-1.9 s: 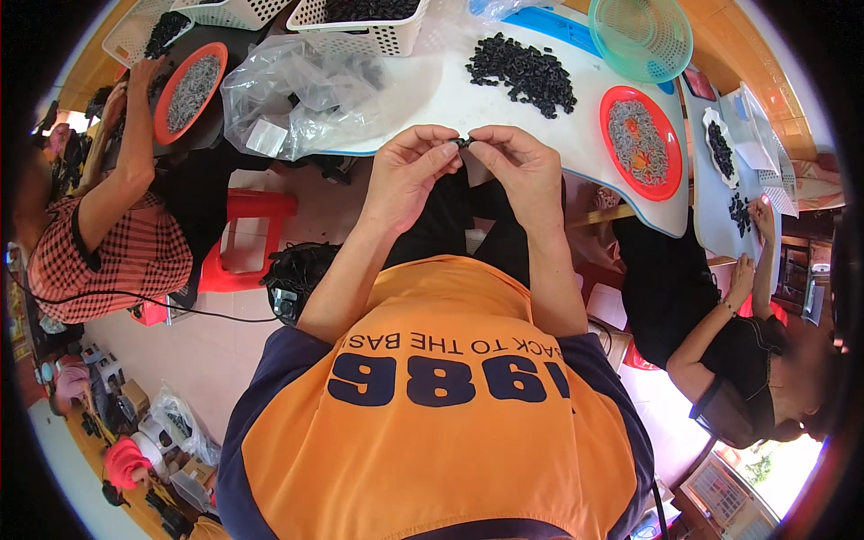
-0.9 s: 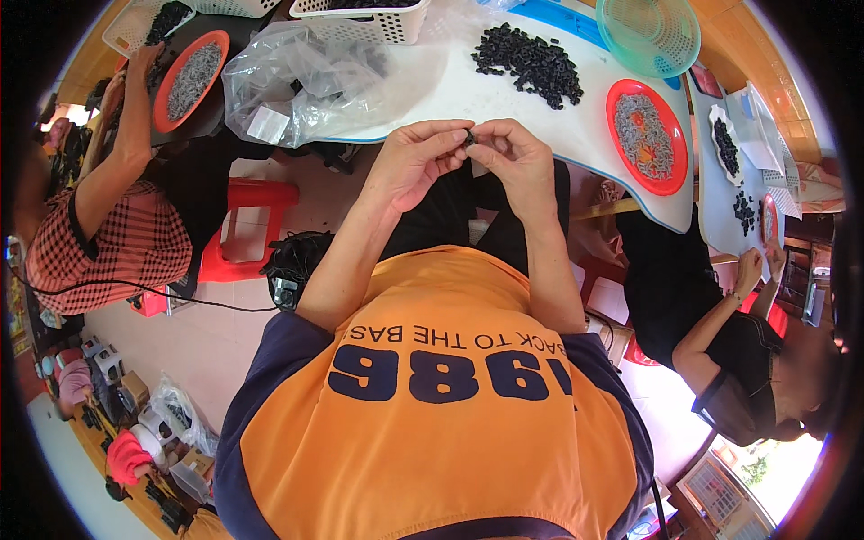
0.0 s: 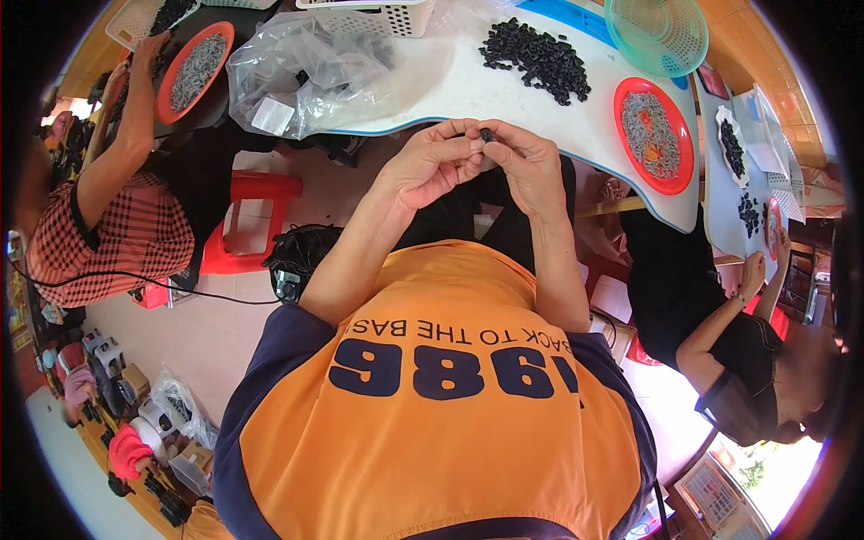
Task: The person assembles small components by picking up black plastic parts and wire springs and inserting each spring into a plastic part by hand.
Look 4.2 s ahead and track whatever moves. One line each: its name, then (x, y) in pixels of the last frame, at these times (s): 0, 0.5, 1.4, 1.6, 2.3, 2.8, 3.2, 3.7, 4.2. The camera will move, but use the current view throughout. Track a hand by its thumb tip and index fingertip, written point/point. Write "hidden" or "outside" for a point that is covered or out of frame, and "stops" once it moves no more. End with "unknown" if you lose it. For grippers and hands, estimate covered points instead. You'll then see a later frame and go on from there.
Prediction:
black plastic housing: hidden hidden hidden hidden hidden hidden (540, 109) (518, 120) (508, 129)
small wire spring: hidden hidden hidden hidden hidden hidden hidden (577, 113) (517, 128)
left hand: (472, 139)/(478, 130) (471, 124)/(476, 123) outside outside (570, 27)/(570, 23) (577, 15)/(577, 14) (529, 102)/(534, 96) (499, 117)/(512, 113) (496, 128)/(505, 116)
right hand: (485, 147)/(478, 124) (476, 138)/(469, 118) (737, 480)/(683, 482) (748, 476)/(684, 483) (739, 337)/(732, 281) (700, 139)/(697, 134) (656, 111)/(658, 110) (585, 115)/(586, 110) (525, 136)/(532, 132)

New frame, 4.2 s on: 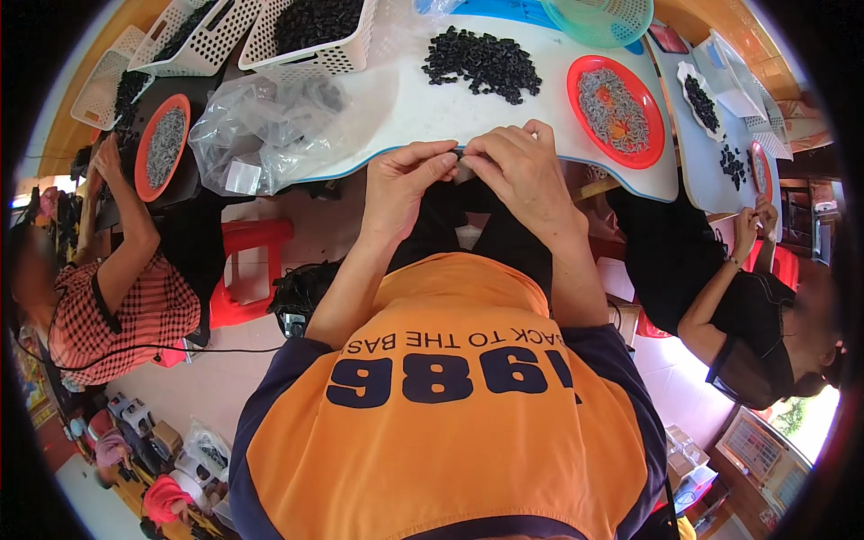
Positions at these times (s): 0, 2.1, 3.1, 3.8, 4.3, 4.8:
black plastic housing: (456, 157) (454, 151) (445, 155) (448, 168) (451, 166) (449, 173)
black plastic insert: hidden (494, 123) (450, 156) hidden hidden hidden
left hand: (444, 159)/(450, 144) (442, 153)/(450, 142) (433, 157)/(439, 143) (435, 165)/(441, 159) (439, 173)/(446, 166) (434, 170)/(440, 171)
right hand: (471, 161)/(477, 155) (497, 129)/(493, 117) (460, 164)/(460, 152) (448, 179)/(443, 155) (451, 179)/(446, 157) (443, 183)/(440, 165)

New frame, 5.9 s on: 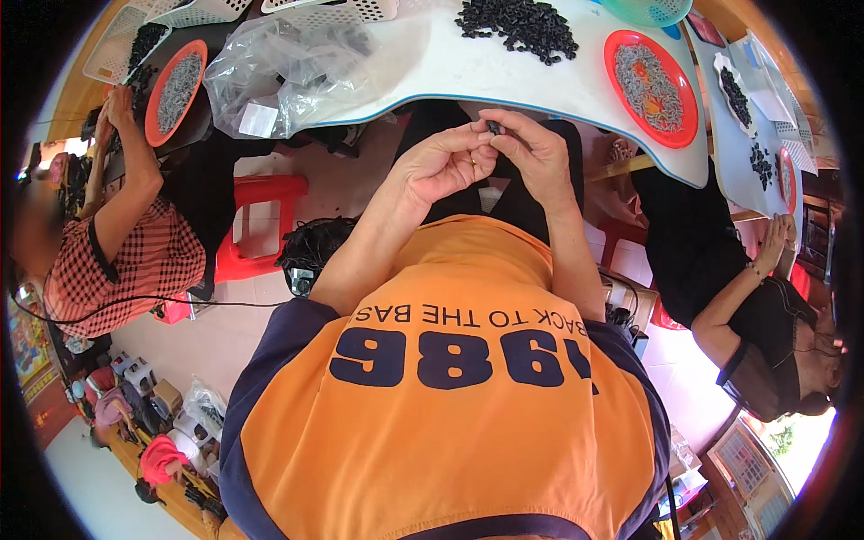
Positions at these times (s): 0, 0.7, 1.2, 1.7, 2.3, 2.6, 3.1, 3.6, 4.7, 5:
black plastic housing: (493, 127) (495, 120) (491, 116) (492, 121) (489, 127) (493, 131) (492, 136) (492, 141) (471, 89) hidden
left hand: (480, 130)/(486, 123) (481, 116)/(489, 116) (475, 114)/(480, 113) (478, 118)/(482, 121) (476, 119)/(480, 118) (480, 127)/(483, 125) (479, 135)/(479, 129) (479, 145)/(482, 137) (448, 78)/(460, 75) outside
right hand: (489, 143)/(484, 115) (492, 130)/(490, 105) (501, 126)/(503, 111) (496, 130)/(500, 117) (494, 136)/(499, 123) (491, 143)/(495, 119) (487, 152)/(490, 127) (485, 153)/(485, 132) (519, 127)/(521, 94) (548, 124)/(547, 104)

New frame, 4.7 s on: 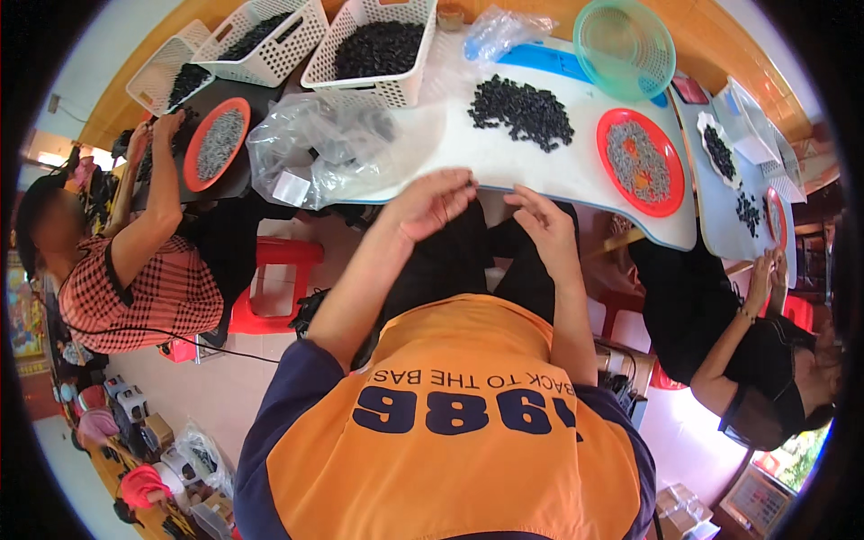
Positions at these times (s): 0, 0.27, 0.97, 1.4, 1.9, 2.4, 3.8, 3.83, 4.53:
black plastic housing: hidden hidden hidden (548, 167) (514, 202) (523, 202) (506, 201) (504, 202) (485, 217)
small wire spring: hidden hidden hidden hidden hidden (641, 145) (517, 201) (516, 202) (492, 223)
left hand: (455, 173)/(465, 170) (408, 41)/(415, 40) (557, 136)/(555, 131) (560, 174)/(554, 166) (515, 208)/(511, 201) (521, 206)/(519, 201) (495, 208)/(504, 190) (494, 208)/(505, 190) (471, 217)/(479, 211)
right hand: (513, 214)/(515, 185) (538, 210)/(537, 191) (619, 202)/(615, 194) (653, 150)/(655, 145) (632, 141)/(635, 140) (645, 146)/(646, 141) (531, 206)/(537, 183) (530, 207)/(536, 184) (504, 231)/(510, 208)

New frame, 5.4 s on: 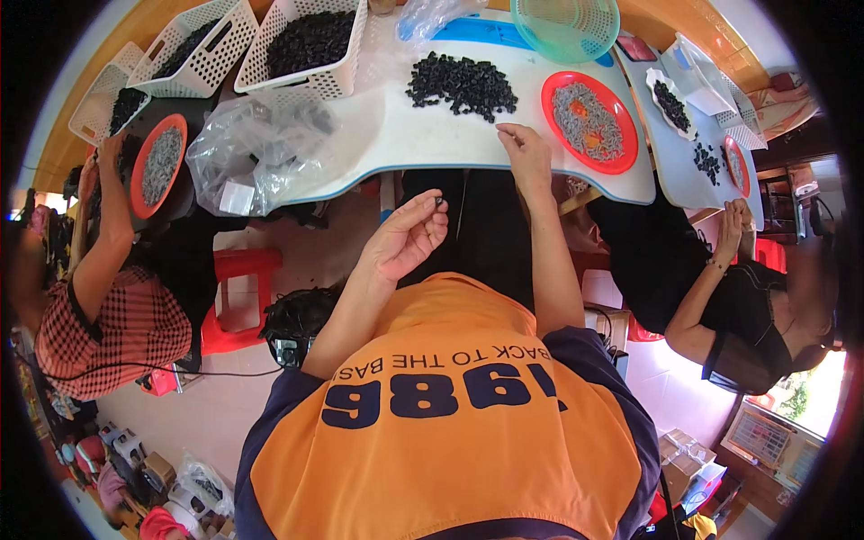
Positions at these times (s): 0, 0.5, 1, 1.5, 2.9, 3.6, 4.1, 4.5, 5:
black plastic housing: (439, 200) (434, 188) (445, 179) (446, 184) (444, 197) (441, 195) (436, 193) (391, 118) hidden
black plastic insert: hidden (501, 117) (454, 180) (452, 185) hidden hidden hidden hidden hidden
left hand: (427, 204)/(436, 193) (422, 196)/(432, 187) (431, 179)/(437, 167) (432, 185)/(438, 173) (432, 193)/(434, 189) (426, 200)/(432, 195) (423, 193)/(429, 191) (373, 116)/(383, 109) (481, 125)/(481, 117)
right hand: (501, 137)/(500, 129) (503, 129)/(504, 120) (458, 190)/(461, 174) (454, 193)/(457, 181) (439, 211)/(434, 182) (439, 209)/(433, 186) (435, 204)/(429, 179) (478, 180)/(475, 157) (522, 168)/(520, 154)

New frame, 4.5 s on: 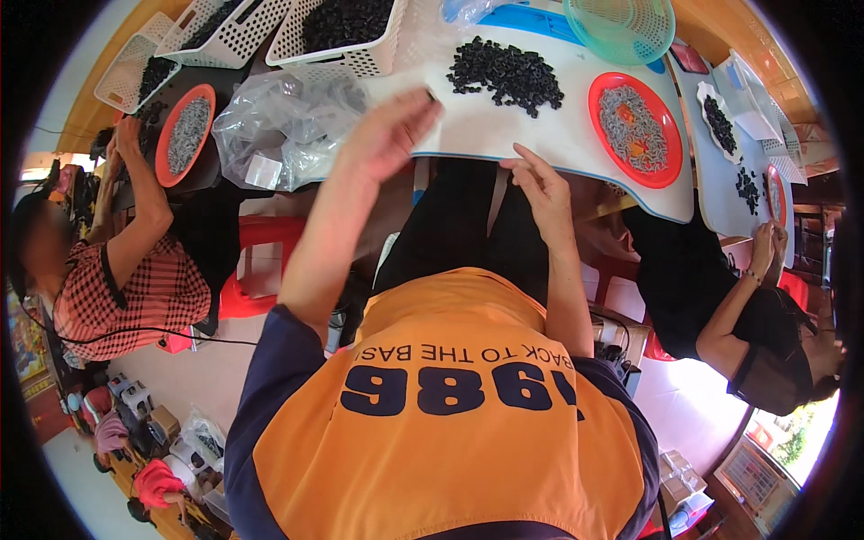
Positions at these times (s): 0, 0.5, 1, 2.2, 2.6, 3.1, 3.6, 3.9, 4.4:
black plastic housing: hidden hidden hidden (485, 95) (483, 98) (493, 104) (512, 96) (534, 137) (539, 148)
small wire spring: hidden hidden hidden hidden hidden (650, 131) (656, 126) (610, 129) (558, 145)
left hand: (412, 93)/(423, 86) (524, 111)/(525, 103) (530, 117)/(534, 111) (500, 96)/(497, 88) (500, 99)/(497, 91) (507, 106)/(508, 99) (514, 106)/(516, 97) (522, 136)/(527, 127) (522, 148)/(528, 138)
right hand: (516, 168)/(515, 144) (562, 161)/(561, 146) (617, 164)/(616, 152) (651, 142)/(650, 137) (646, 132)/(647, 127) (654, 132)/(657, 129) (662, 129)/(654, 122) (623, 135)/(611, 128) (561, 150)/(559, 136)

